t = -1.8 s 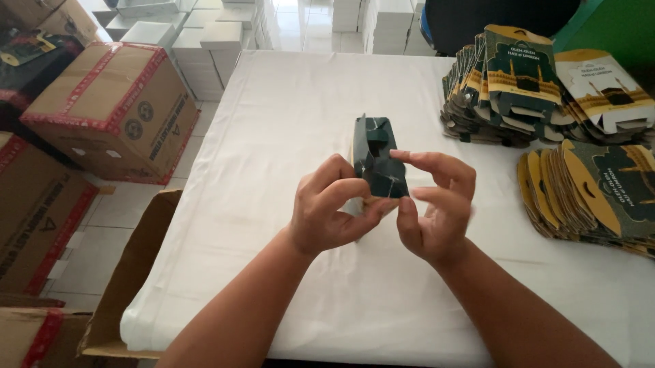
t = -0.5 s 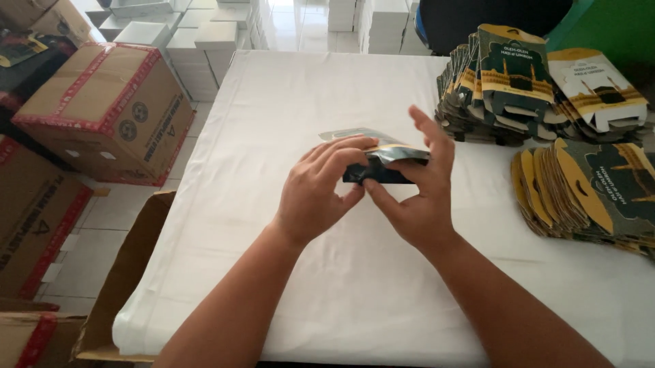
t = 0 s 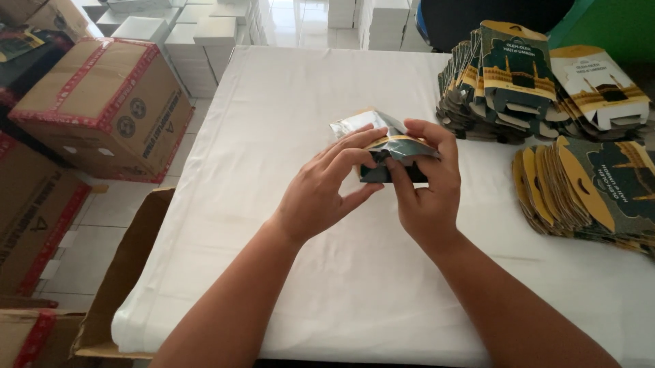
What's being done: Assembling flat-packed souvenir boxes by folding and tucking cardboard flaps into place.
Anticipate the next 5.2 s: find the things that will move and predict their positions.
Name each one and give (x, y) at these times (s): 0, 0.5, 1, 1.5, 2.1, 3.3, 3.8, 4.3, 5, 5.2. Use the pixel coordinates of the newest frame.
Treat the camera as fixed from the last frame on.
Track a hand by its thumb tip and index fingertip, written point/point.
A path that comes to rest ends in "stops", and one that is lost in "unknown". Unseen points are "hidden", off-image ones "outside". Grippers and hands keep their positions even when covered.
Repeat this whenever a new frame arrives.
green and gold souvenir box: (381, 148) (382, 147) (383, 152) (365, 156) (366, 156) (372, 142) (360, 161) (383, 181) (379, 168) (380, 153)
left hand: (383, 187)/(377, 166) (381, 184)/(374, 168) (370, 175)/(371, 165) (367, 174)/(371, 161) (376, 184)/(375, 176) (354, 153)/(339, 131) (371, 196)/(344, 106) (403, 231)/(390, 164) (398, 211)/(371, 149) (396, 209)/(378, 130)
right hand: (392, 157)/(392, 152) (383, 163)/(392, 168) (392, 164)/(387, 142) (375, 168)/(379, 153) (387, 165)/(381, 161) (398, 155)/(414, 133) (380, 227)/(389, 163) (421, 196)/(403, 154) (382, 184)/(401, 128) (372, 196)/(409, 121)

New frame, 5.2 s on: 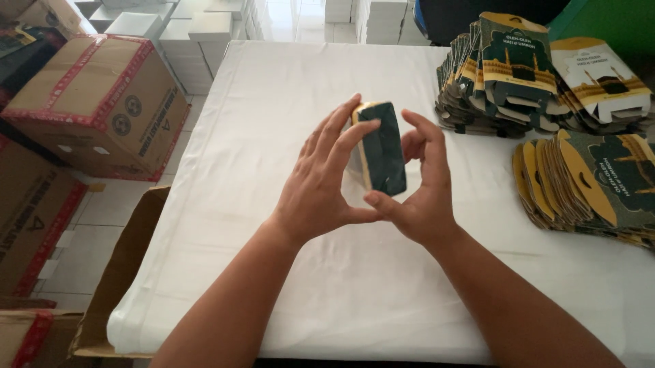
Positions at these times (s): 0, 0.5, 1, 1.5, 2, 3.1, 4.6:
green and gold souvenir box: (377, 149) (379, 164) (382, 168) (361, 138) (353, 116) (364, 167) (358, 177)
left hand: (394, 206)/(375, 125) (364, 177)/(354, 146) (379, 200)/(371, 158) (352, 154)/(322, 119) (309, 122)/(279, 117) (369, 182)/(343, 108) (352, 166)/(340, 154)
right hand: (369, 194)/(406, 116) (390, 179)/(417, 137) (386, 194)/(406, 158) (392, 154)/(459, 100) (370, 168)/(396, 113) (392, 164)/(395, 142) (378, 165)/(401, 152)

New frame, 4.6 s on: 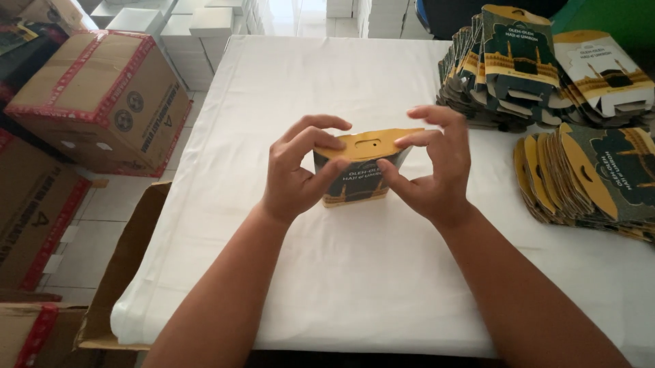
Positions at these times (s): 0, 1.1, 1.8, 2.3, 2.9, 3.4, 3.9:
green and gold souvenir box: (358, 171) (370, 141) (349, 156) (65, 187) hidden hidden hidden
green and gold souvenir box: (613, 171) (613, 171) (613, 171) (613, 171) (613, 171) (613, 171) (626, 167)
left hand: (352, 159)/(341, 147) (348, 159)/(344, 109) (334, 140)/(317, 118) (28, 210)/outside (116, 167)/(68, 135) (359, 179)/(357, 149) (351, 164)/(351, 154)
right hand: (378, 158)/(401, 145) (397, 139)/(414, 96) (373, 159)/(402, 105) (351, 185)/(356, 128) (346, 190)/(346, 140) (519, 197)/(529, 171) (653, 219)/(643, 175)

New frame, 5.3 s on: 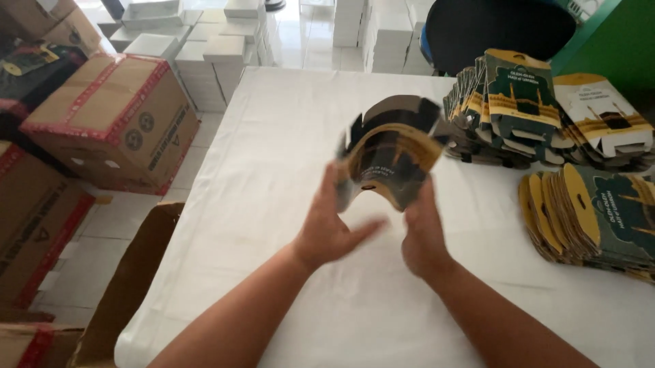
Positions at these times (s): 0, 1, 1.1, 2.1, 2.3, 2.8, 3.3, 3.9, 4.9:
green and gold souvenir box: (389, 153) (383, 169) (382, 173) (382, 204) (378, 204) (380, 187) (379, 185) (383, 186) (387, 187)
left hand: (391, 224)/(337, 158) (400, 239)/(353, 142) (396, 243)/(355, 142) (360, 203)/(338, 175) (360, 202)/(318, 174) (369, 194)/(366, 159) (363, 187)/(362, 171) (373, 220)/(385, 198) (380, 222)/(363, 178)
right hand: (413, 212)/(409, 159) (404, 222)/(379, 169) (401, 226)/(400, 157) (404, 220)/(405, 197) (396, 214)/(401, 190) (407, 200)/(403, 181) (405, 198)/(402, 179) (387, 234)/(420, 198) (374, 242)/(404, 201)

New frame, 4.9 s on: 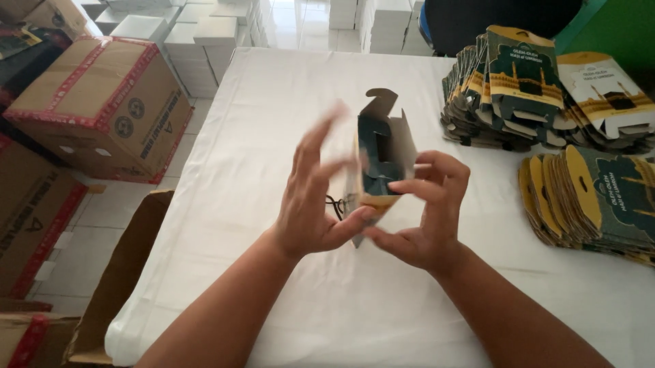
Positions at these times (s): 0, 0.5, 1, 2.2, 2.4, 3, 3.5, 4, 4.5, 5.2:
green and gold souvenir box: (381, 169) (395, 153) (389, 172) (376, 158) (378, 159) (386, 169) (384, 169) (364, 170) (368, 170) (368, 174)
left hand: (374, 207)/(356, 160) (378, 188)/(372, 149) (388, 222)/(400, 181) (364, 180)/(346, 151) (365, 178)/(356, 159) (376, 191)/(383, 170) (381, 195)/(379, 173) (363, 181)/(370, 169) (361, 184)/(373, 178) (373, 190)/(369, 191)
right hand: (368, 228)/(399, 184) (415, 161)/(427, 146) (399, 212)/(403, 205) (411, 261)/(405, 207) (423, 191)/(421, 167) (381, 184)/(384, 168) (390, 182)/(390, 187) (378, 188)/(378, 173) (382, 189)/(382, 179) (387, 188)/(384, 165)

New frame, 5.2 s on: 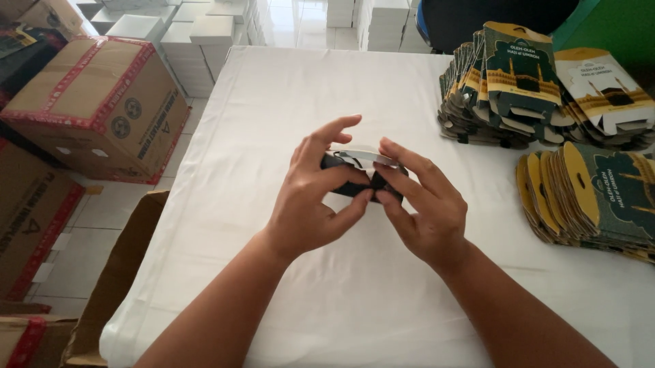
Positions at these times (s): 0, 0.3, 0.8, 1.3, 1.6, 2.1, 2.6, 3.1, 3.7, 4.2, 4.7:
green and gold souvenir box: (364, 173) (358, 164) (362, 161) (358, 160) (364, 158) (390, 195) (382, 176) (381, 175) (381, 175) (381, 175) (377, 154)
left hand: (369, 189)/(365, 190) (357, 173)/(358, 166) (344, 163)/(331, 144) (348, 169)/(317, 127) (380, 207)/(351, 140) (388, 245)/(375, 185) (387, 226)/(375, 183) (383, 221)/(370, 179) (383, 221)/(373, 178) (385, 221)/(371, 177) (388, 214)/(374, 146)
right hand: (383, 186)/(380, 163) (376, 188)/(390, 161) (397, 173)/(408, 145) (364, 199)/(396, 156) (401, 213)/(389, 170) (412, 202)/(419, 153) (383, 190)/(406, 139) (386, 184)/(402, 139) (388, 182)/(403, 138) (390, 186)/(399, 138) (383, 182)/(418, 135)

